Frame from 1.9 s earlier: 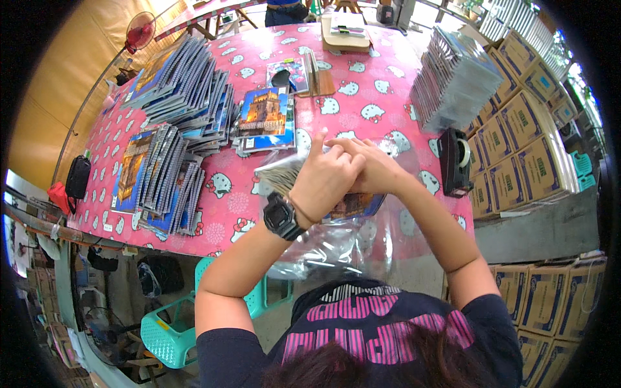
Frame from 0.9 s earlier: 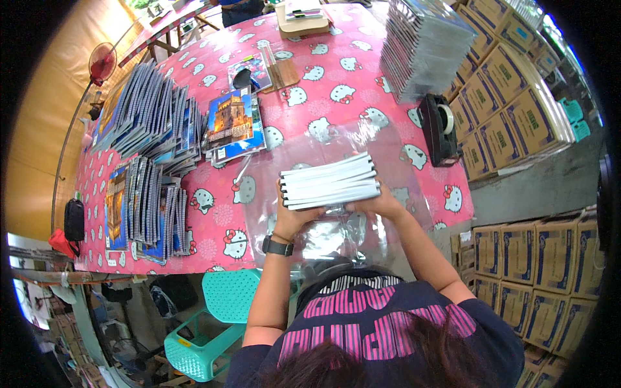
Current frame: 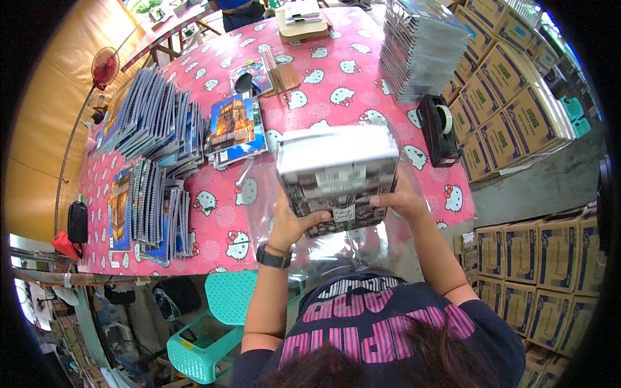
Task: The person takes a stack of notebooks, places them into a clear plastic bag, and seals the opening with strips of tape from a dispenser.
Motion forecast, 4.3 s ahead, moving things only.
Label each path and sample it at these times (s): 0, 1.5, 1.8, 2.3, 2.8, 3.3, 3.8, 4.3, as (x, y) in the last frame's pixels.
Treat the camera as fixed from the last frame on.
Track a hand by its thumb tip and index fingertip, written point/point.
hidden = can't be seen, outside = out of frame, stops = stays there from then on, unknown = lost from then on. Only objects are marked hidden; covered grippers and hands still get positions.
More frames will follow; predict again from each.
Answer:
stack of spiral notebooks: (339, 178) (334, 193) (332, 193) (335, 193) (330, 189) (333, 192) (330, 193) (327, 193)
clear plastic bag: (337, 238) (347, 203) (351, 200) (339, 203) (336, 203) (337, 206) (333, 211) (318, 205)
left hand: (323, 217)/(302, 178) (324, 188)/(322, 191) (307, 189)/(295, 187) (334, 206)/(301, 184) (329, 207)/(299, 186) (330, 200)/(299, 187) (328, 199)/(296, 185) (262, 211)/(256, 206)
right hand: (374, 201)/(369, 157) (404, 163)/(407, 166) (412, 197)/(412, 192) (340, 245)/(327, 235) (357, 187)/(362, 172) (363, 229)/(376, 186) (390, 244)/(388, 237) (337, 200)/(336, 174)

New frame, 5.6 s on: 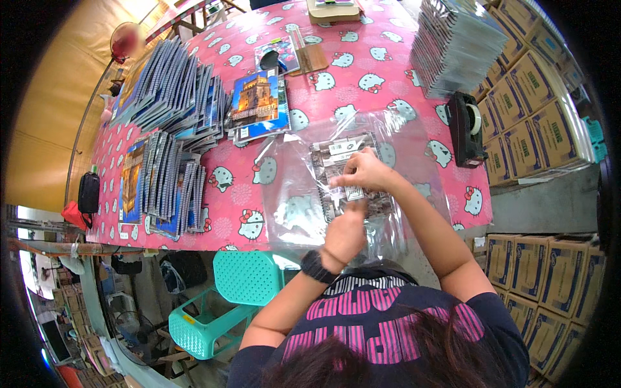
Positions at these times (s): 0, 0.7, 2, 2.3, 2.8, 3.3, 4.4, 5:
clear plastic bag: (349, 189) (353, 192) (358, 193) (359, 193) (362, 193) (361, 190) (355, 180) (358, 179)
strip of clear tape: hidden hidden hidden (488, 164) (466, 176) (389, 187) hidden hidden
left hand: (357, 226)/(363, 203) (301, 110)/(294, 106) (358, 194)/(355, 160) unknown
right hand: (337, 185)/(352, 181) (358, 194)/(361, 191) (364, 243)/(364, 241) (488, 151)/(493, 147) (459, 171)/(462, 169) (389, 188)/(400, 174) (398, 199)/(413, 150) (398, 201)/(388, 180)

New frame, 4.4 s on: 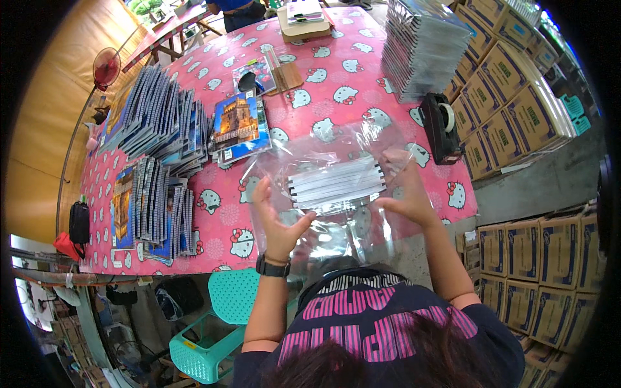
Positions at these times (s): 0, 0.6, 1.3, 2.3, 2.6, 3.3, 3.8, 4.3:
stack of spiral notebooks: (337, 186) (339, 184) (330, 182) (337, 184) (331, 169) (341, 171) (347, 171) (350, 175)
clear plastic bag: (337, 189) (339, 187) (332, 184) (336, 186) (333, 177) (339, 168) (346, 169) (350, 174)
left hand: (318, 216)/(275, 176) (328, 212)/(325, 195) (269, 207)/(258, 196) (302, 219)/(274, 171) (295, 183)/(296, 179) (305, 165)/(308, 169) (300, 166)/(301, 165) (309, 228)/(266, 152)
right hand: (380, 201)/(389, 153) (379, 202)/(367, 184) (366, 211)/(340, 186) (385, 204)/(378, 151) (370, 162)/(366, 146) (375, 134)/(365, 141) (391, 118)/(374, 124) (401, 165)/(390, 121)

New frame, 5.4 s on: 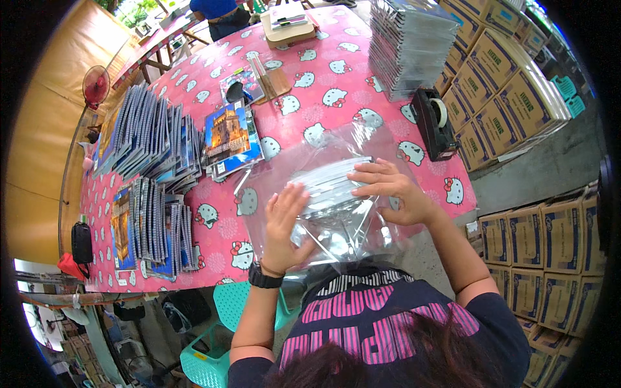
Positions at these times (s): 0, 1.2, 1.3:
stack of spiral notebooks: (332, 189) (331, 201) (331, 203)
clear plastic bag: (334, 194) (333, 206) (333, 208)
left hand: (314, 233)/(306, 194) (315, 253)/(320, 214) (318, 253)/(323, 212)
right hand: (380, 212)/(354, 190) (383, 232)/(342, 220) (382, 232)/(341, 220)

